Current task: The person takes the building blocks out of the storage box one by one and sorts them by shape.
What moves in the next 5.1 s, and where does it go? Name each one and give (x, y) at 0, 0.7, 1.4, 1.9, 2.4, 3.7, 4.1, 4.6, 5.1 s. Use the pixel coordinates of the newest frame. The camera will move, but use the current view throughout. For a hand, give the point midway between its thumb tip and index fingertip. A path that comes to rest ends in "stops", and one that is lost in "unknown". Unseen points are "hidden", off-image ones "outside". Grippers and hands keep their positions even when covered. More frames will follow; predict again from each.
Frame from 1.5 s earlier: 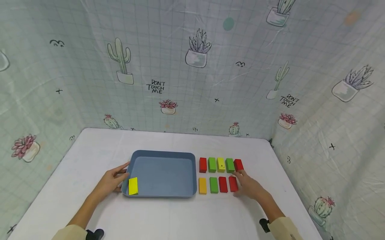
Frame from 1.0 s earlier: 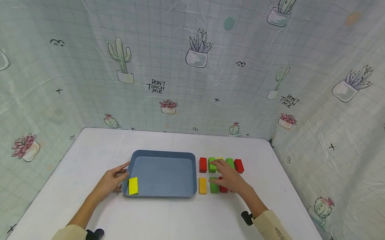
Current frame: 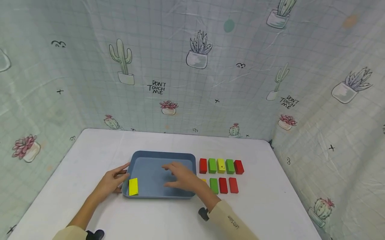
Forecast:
yellow rectangular block: (134, 187) (134, 187) (134, 187) (134, 187) (134, 187) (138, 186) (142, 183) (147, 181) (152, 179)
right hand: (161, 177) (146, 184) (140, 185) (137, 186) (136, 187) (137, 185) (141, 182) (145, 180) (152, 178)

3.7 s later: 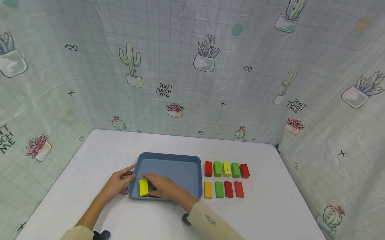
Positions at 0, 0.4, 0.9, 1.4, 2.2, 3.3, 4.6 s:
yellow rectangular block: (144, 187) (148, 185) (152, 183) (158, 181) (169, 179) (184, 173) (202, 174)
right hand: (142, 186) (147, 184) (151, 182) (157, 180) (168, 177) (184, 173) (202, 173)

